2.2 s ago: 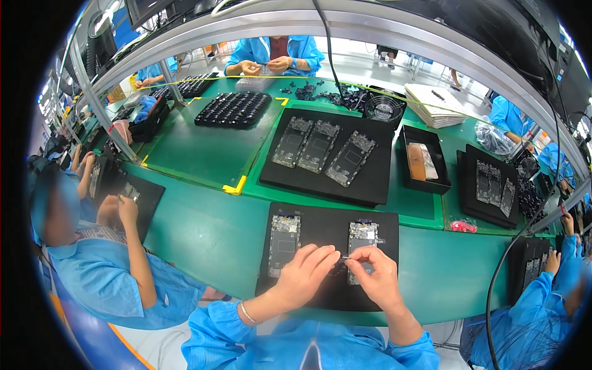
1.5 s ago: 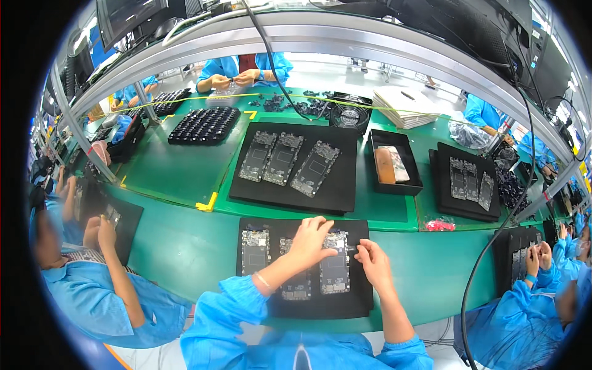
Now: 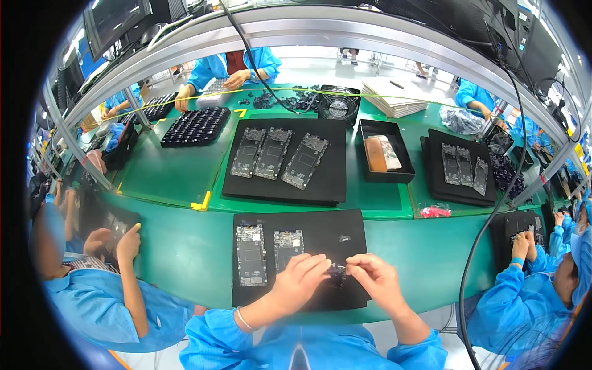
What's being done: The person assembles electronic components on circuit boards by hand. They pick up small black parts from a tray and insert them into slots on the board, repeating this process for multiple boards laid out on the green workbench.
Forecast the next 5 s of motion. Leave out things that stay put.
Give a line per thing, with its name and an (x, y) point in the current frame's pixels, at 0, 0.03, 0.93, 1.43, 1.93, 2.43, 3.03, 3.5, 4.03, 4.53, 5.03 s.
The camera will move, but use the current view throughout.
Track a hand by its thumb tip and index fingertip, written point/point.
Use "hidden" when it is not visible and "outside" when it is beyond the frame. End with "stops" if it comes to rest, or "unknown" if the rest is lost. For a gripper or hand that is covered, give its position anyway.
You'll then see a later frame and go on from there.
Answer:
black foam mat: (301, 259) (301, 259) (301, 259) (301, 259) (301, 259) (301, 259) (301, 259) (301, 259) (298, 261) (409, 261) (443, 258)
phone circuit board: (251, 254) (251, 254) (251, 254) (251, 254) (251, 254) (244, 270) (248, 274) (259, 263) (431, 262) stops
phone circuit board: (289, 252) (289, 252) (290, 267) (286, 275) (290, 262) (449, 258) stops
phone circuit board: (337, 274) (336, 274) (468, 255) stops
left hand: (325, 278)/(329, 264) (325, 278)/(328, 264) (296, 256)/(298, 232) (286, 268)/(286, 246) (294, 252)/(291, 224) (250, 263)/(247, 240) (250, 266)/(246, 245) (259, 252)/(252, 224) (231, 271)/(228, 258) (373, 279)/(366, 265) (257, 254)/(257, 230)
right hand: (347, 272)/(350, 265) (347, 271)/(349, 263) (332, 246)/(331, 246) (298, 252)/(297, 250) (320, 228)/(318, 229) (272, 243)/(272, 244) (263, 248)/(262, 248) (405, 210)/(407, 210) (364, 258)/(366, 253) (457, 254)/(456, 252) (341, 284)/(338, 273)

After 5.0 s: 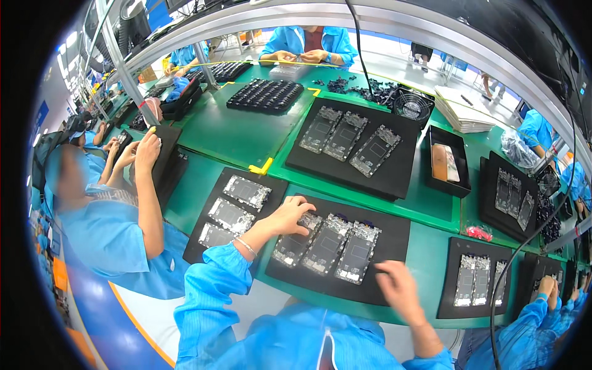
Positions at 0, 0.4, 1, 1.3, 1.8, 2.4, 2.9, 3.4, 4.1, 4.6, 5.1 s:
phone circuit board: (297, 239) (300, 239) (308, 249) (310, 252) (312, 252) (295, 236) stops
phone circuit board: (327, 244) (327, 244) (327, 244) (327, 244) (327, 244) (328, 250) (337, 252) (335, 259) (326, 240) stops
phone circuit board: (357, 253) (357, 253) (357, 253) (357, 253) (357, 253) (357, 253) (357, 253) (357, 253) (358, 259) (374, 263) (374, 268)
left hand: (304, 230)/(312, 207) (300, 236)/(299, 214) (302, 251)/(301, 236) (302, 255)/(304, 241) (303, 257)/(305, 242) (340, 240)/(345, 217) (333, 253)/(332, 234) (331, 262)/(332, 246) (366, 247)/(372, 222) (370, 262)/(377, 243) (367, 270)/(376, 252)
right hand: (379, 278)/(380, 267) (320, 230)/(319, 221) (318, 252)/(320, 244) (316, 253)/(321, 246) (317, 253)/(322, 247) (366, 237)/(366, 232) (347, 249)/(350, 241) (345, 257)/(350, 252) (393, 243)/(392, 239) (386, 257)/(388, 252) (381, 264)/(388, 261)

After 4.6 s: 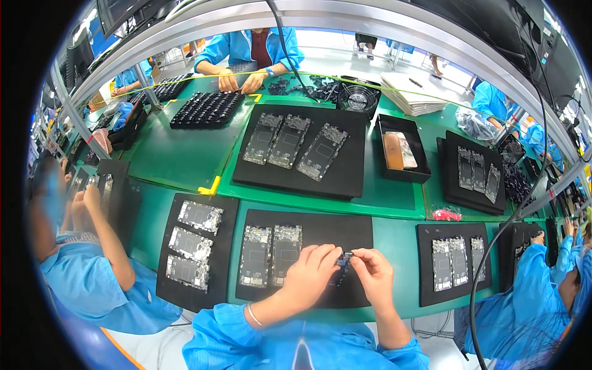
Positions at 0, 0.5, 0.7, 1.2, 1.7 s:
left hand: (336, 268)/(339, 249) (335, 276)/(339, 258) (333, 277)/(339, 261) (333, 276)/(335, 258) (297, 248)/(298, 216)
right hand: (352, 259)/(353, 254) (348, 268)/(355, 263) (350, 267)/(353, 265) (350, 262)/(347, 258) (371, 242)/(369, 242)

